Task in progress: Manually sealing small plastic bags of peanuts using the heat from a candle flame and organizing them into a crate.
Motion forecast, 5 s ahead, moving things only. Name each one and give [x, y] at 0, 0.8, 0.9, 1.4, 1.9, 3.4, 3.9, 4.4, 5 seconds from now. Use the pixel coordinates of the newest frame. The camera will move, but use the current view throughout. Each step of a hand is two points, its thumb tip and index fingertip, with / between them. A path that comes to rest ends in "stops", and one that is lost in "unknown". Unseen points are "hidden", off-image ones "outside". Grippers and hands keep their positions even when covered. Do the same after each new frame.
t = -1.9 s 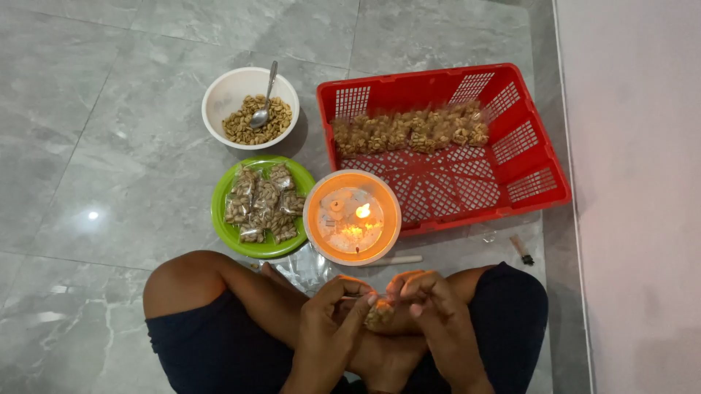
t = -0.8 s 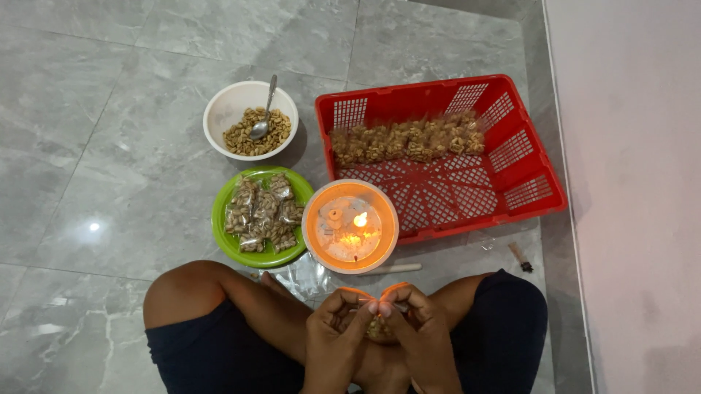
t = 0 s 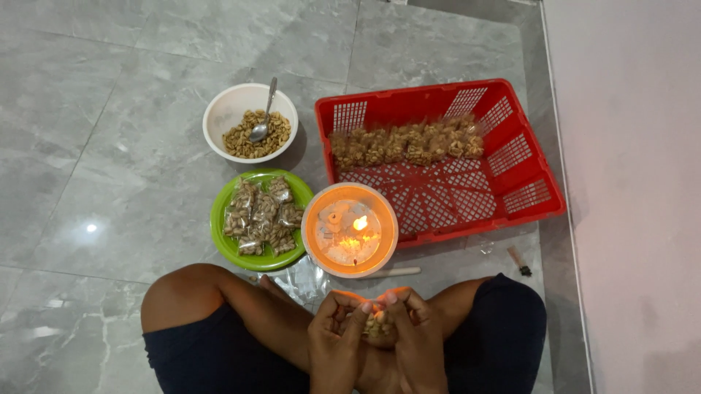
small clear bag of peanuts: [376, 324] [376, 311] [374, 305] [376, 278] [377, 269] [360, 256] [350, 254] [352, 276] [361, 304]
left hand: [369, 304]/[362, 310] [364, 288]/[356, 301] [362, 284]/[355, 296] [364, 254]/[364, 258] [359, 246]/[359, 250] [340, 231]/[345, 238] [329, 229]/[335, 237] [328, 262]/[330, 260] [344, 289]/[342, 293]
right hand: [389, 293]/[383, 308] [390, 287]/[391, 289] [393, 281]/[384, 283] [397, 258]/[395, 257] [397, 251]/[394, 255] [382, 245]/[385, 246] [372, 243]/[383, 240] [376, 259]/[373, 259] [376, 280]/[356, 289]

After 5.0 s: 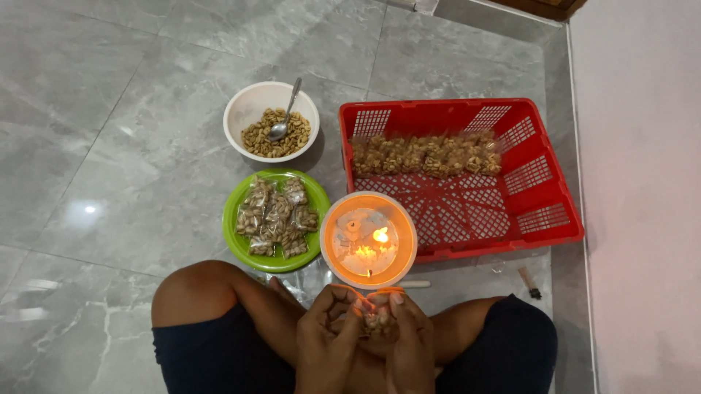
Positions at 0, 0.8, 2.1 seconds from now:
small clear bag of peanuts: [378, 318] [371, 336] hidden
left hand: [362, 302]/[360, 306] [373, 336]/[381, 342] unknown
right hand: [394, 295]/[373, 302] [390, 359]/[385, 333] unknown

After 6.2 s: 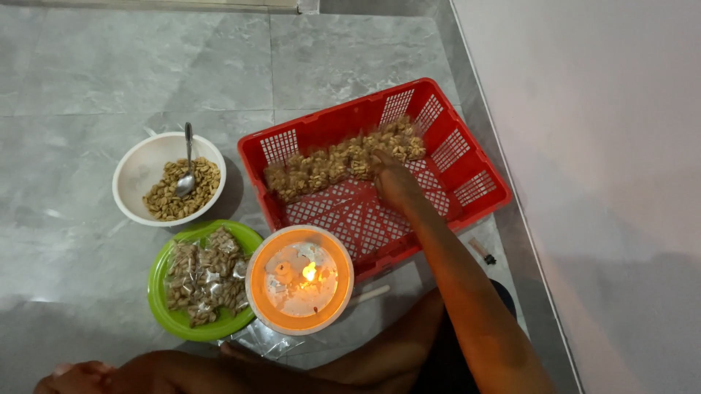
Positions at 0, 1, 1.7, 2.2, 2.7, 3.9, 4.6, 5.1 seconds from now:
small clear bag of peanuts: [379, 160] [371, 179] [398, 308] [383, 387] [384, 379] [374, 389] [374, 389] [368, 379]
right hand: [382, 178]/[367, 160] [378, 188]/[371, 182] [414, 303]/[398, 294] [396, 388]/[396, 350] [393, 360]/[396, 362] [394, 385]/[380, 381] [375, 377]/[377, 384] [367, 358]/[373, 373]

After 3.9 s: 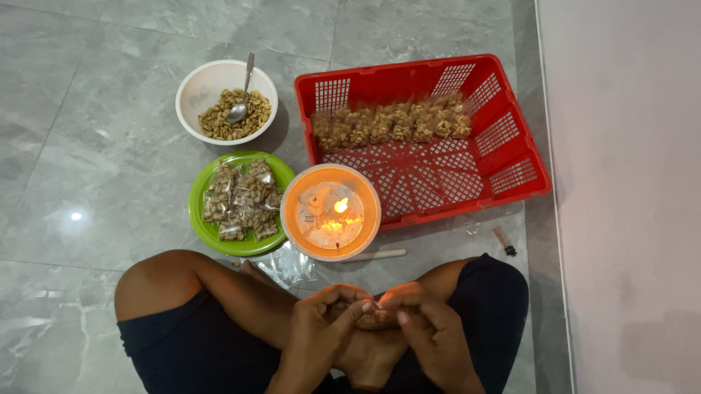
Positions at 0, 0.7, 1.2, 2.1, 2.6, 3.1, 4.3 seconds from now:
small clear bag of peanuts: [378, 313] [378, 312] [374, 306] [373, 303] [371, 302] [370, 306] [356, 263]
left hand: [371, 305]/[371, 303] [377, 304]/[373, 309] [365, 295]/[360, 300] [362, 291]/[358, 291] [361, 289]/[357, 291] [361, 288]/[358, 291] [345, 229]/[340, 238]
right hand: [398, 311]/[386, 306] [381, 302]/[382, 309] [376, 288]/[379, 302] [384, 282]/[373, 288] [386, 281]/[375, 284] [377, 281]/[377, 294] [379, 238]/[381, 241]

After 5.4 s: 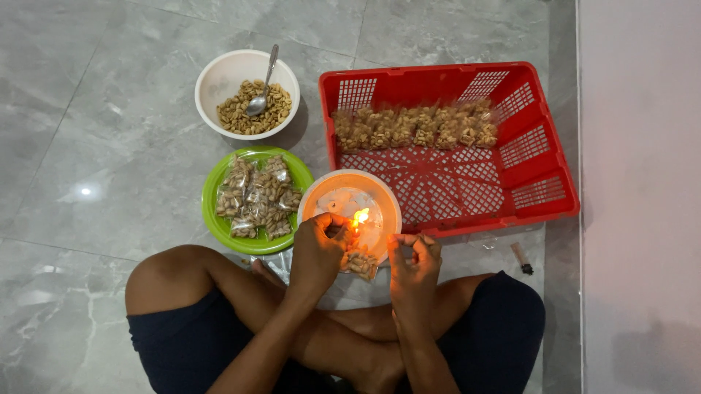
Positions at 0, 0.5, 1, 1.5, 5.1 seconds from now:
small clear bag of peanuts: [360, 260] [352, 256] [344, 255] [341, 274] [368, 342]
left hand: [348, 227]/[351, 235] [340, 222]/[343, 229] [329, 219]/[334, 231] [318, 244]/[326, 247] outside
right hand: [395, 242]/[391, 241] [383, 237]/[384, 237] [372, 239]/[376, 238] [370, 246]/[376, 249] [360, 338]/[350, 356]

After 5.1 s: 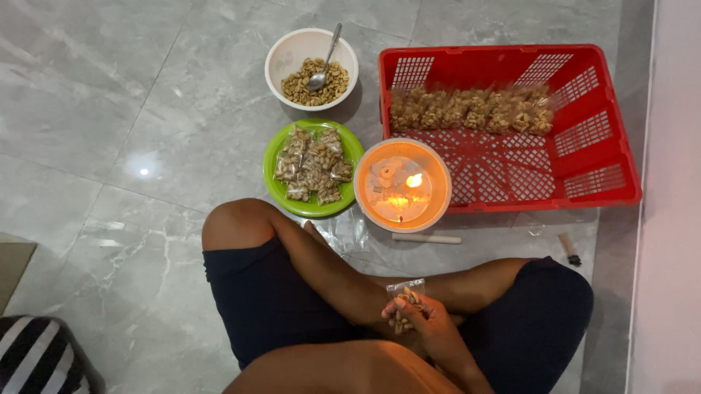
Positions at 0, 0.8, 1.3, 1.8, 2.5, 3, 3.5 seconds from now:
small clear bag of peanuts: [405, 304] [462, 294] [476, 294] [435, 297] [420, 297] [410, 301] [390, 299]
left hand: outside [410, 338]/[419, 313] [436, 335]/[428, 330] [372, 294]/[368, 296] [371, 358]/[370, 339] [379, 361]/[384, 348] [361, 365]/[359, 362]
right hand: [398, 300]/[387, 316] [456, 285]/[440, 294] [470, 286]/[453, 291] [434, 297]/[419, 283] [408, 299]/[400, 291] [415, 293]/[395, 300] [386, 304]/[373, 299]

